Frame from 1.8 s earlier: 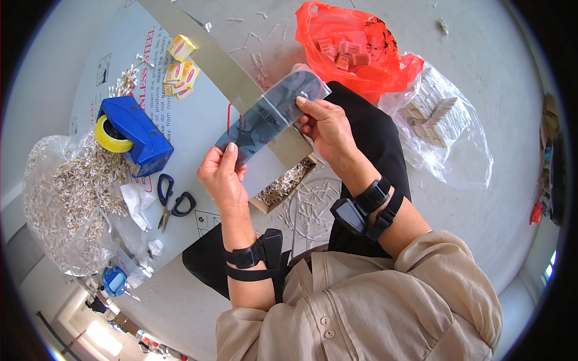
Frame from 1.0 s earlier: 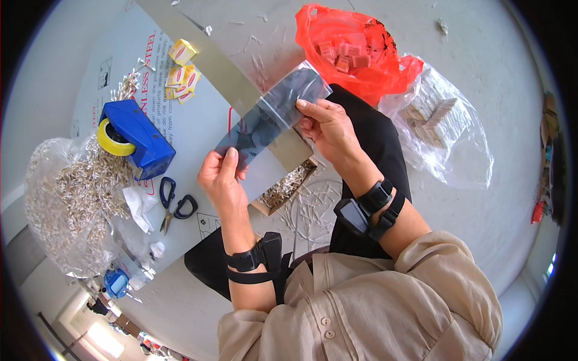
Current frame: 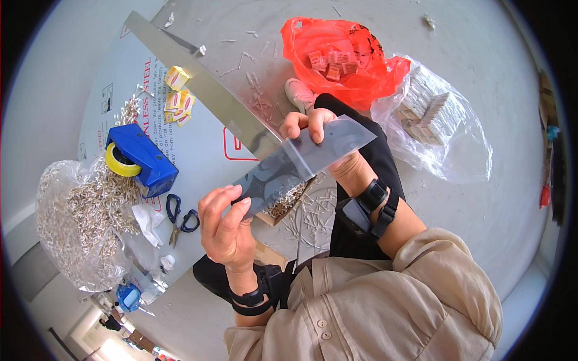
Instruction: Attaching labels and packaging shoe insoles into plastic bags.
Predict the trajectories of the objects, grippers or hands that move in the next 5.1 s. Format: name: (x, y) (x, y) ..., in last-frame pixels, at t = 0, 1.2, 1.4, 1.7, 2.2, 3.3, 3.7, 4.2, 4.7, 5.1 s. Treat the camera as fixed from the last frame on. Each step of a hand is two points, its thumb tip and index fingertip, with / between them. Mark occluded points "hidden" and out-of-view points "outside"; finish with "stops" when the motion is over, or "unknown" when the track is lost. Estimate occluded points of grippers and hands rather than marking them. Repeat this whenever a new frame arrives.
blue patterned translucent insole sheet: (296, 163) (290, 160) (283, 148) (265, 152) (268, 145) (269, 137) (269, 138) (265, 139) (227, 163) (209, 177)
small clear zip bag: (329, 144) (322, 140) (311, 129) (289, 118) (292, 113) (296, 106) (293, 109) (295, 106) (295, 97) (252, 149)
left hand: (250, 203)/(246, 199) (245, 196)/(240, 194) (236, 193)/(229, 189) (231, 187)/(225, 182) (235, 182)/(230, 178) (236, 173)/(232, 171) (237, 170)/(234, 169) (234, 170)/(230, 169) (201, 201)/(198, 200) (190, 224)/(189, 223)
right hand: (341, 130)/(320, 142) (325, 132)/(314, 136) (302, 137)/(297, 132) (291, 115)/(293, 110) (283, 122)/(289, 129) (288, 122)/(303, 137) (283, 127)/(296, 142) (288, 118)/(304, 132) (295, 108)/(296, 114) (258, 169)/(258, 158)

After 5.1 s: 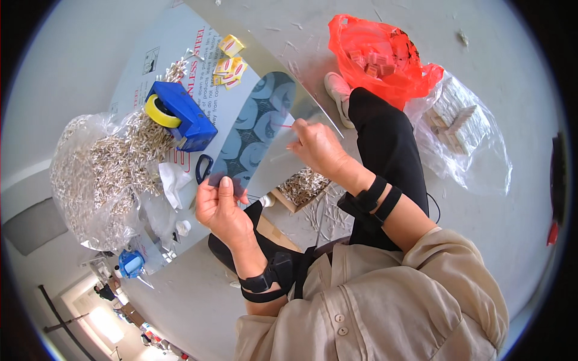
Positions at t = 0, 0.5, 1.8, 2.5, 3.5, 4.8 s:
blue patterned translucent insole sheet: (254, 134) (287, 144) (311, 163) (308, 169) (310, 167) (299, 167)
small clear zip bag: (296, 119) hidden (280, 138) (280, 138) hidden hidden
left hand: (225, 176)/(223, 177) (256, 196)/(254, 194) (309, 168)/(304, 177) (291, 167)/(291, 182) (290, 189)/(287, 181) (310, 182)/(308, 182)
right hand: (298, 141)/(299, 130) (310, 144)/(315, 150) (321, 168)/(333, 174) (319, 171)/(331, 178) (333, 175)/(334, 173) unknown

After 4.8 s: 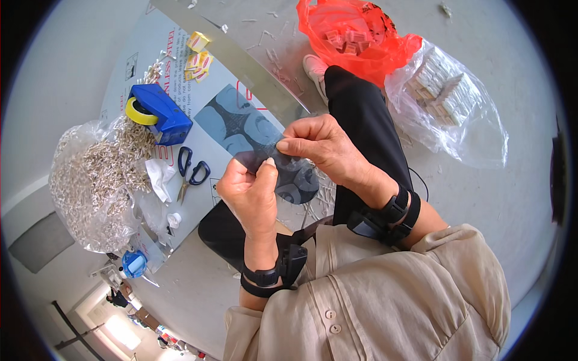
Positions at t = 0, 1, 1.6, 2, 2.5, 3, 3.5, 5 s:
blue patterned translucent insole sheet: (257, 144) (262, 143) (266, 146) (263, 145) (264, 145) (265, 146) (276, 160) (252, 161)
small piece of clear tape: hidden hidden hidden hidden hidden (290, 134) (289, 135) (269, 152)
left hand: (270, 158)/(268, 158) (273, 156)/(273, 168) (270, 157)/(270, 169) (266, 154)/(264, 176) (266, 155)/(257, 182) (261, 154)/(258, 180) (259, 149)/(264, 150) (260, 157)/(252, 144)

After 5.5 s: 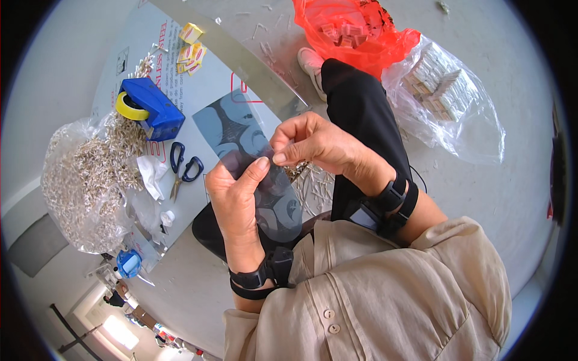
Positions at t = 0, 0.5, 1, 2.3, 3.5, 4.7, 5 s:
blue patterned translucent insole sheet: (250, 162) (245, 164) (238, 171) (238, 176) (237, 189) (187, 225) (189, 221)
small piece of clear tape: (268, 152) (264, 150) (253, 164) hidden hidden hidden hidden
left hand: (264, 159)/(262, 155) (259, 164)/(252, 152) (252, 169)/(249, 163) (250, 177)/(248, 168) (245, 183)/(242, 179) (187, 218)/(183, 216) (190, 214)/(187, 213)
right hand: (277, 155)/(278, 153) (273, 147)/(270, 147) (256, 165)/(260, 163) (253, 171)/(260, 172) (252, 168)/(252, 168) (188, 191)/(179, 184) (186, 202)/(190, 201)

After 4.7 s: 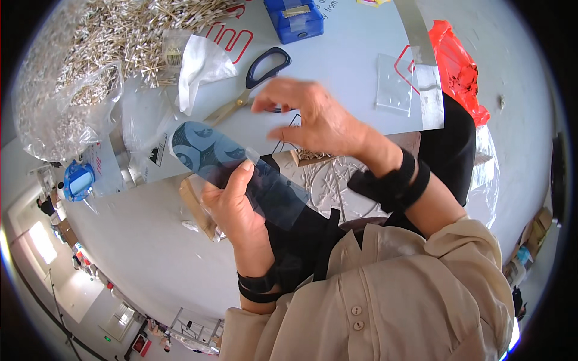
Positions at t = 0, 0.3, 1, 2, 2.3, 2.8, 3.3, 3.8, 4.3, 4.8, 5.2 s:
blue patterned translucent insole sheet: (240, 173) (250, 169) (259, 169) (238, 176) (244, 172) (248, 163) (251, 162) (259, 158) (263, 152) (275, 151) (277, 138)
small piece of clear tape: hidden hidden hidden (248, 158) (256, 153) (270, 141) (279, 142) (287, 138) (297, 140) (311, 138) (310, 137)
left hand: (246, 164)/(238, 157) (259, 161)/(252, 155) (269, 161)/(263, 156) (244, 167)/(238, 162) (250, 162)/(245, 159) (234, 155)/(244, 153) (197, 170)/(216, 145) (205, 166)/(220, 143) (279, 159)/(268, 147) (287, 157)/(267, 135) (290, 150)/(248, 129)
right hand: (275, 125)/(266, 107) (268, 140)/(270, 141) (269, 147)/(281, 148) (275, 99)/(264, 83) (266, 176)/(261, 152) (266, 144)/(265, 152) (273, 142)/(270, 150) (284, 137)/(282, 147) (290, 143)/(290, 145) (306, 141)/(301, 144) (314, 137)/(306, 138)

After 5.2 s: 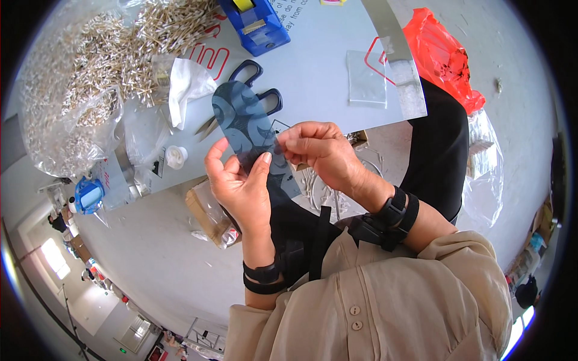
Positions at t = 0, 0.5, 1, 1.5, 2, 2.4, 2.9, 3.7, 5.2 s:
blue patterned translucent insole sheet: (255, 144) (260, 139) (262, 135) (261, 134) (277, 135) (280, 135) (282, 136) (278, 130) (282, 128)
left hand: (268, 154)/(229, 138) (272, 154)/(229, 129) (272, 148)/(236, 133) (296, 139)/(278, 143) (294, 146)/(290, 153) (289, 146)/(284, 153) (283, 145)/(278, 154) (286, 143)/(281, 150) (290, 145)/(283, 155)
right hand: (289, 140)/(282, 141) (292, 143)/(287, 138) (298, 143)/(288, 137) (297, 152)/(281, 142) (296, 124)/(293, 146) (297, 131)/(297, 147) (297, 132)/(301, 147) (296, 132)/(297, 144) (298, 142)/(302, 146)

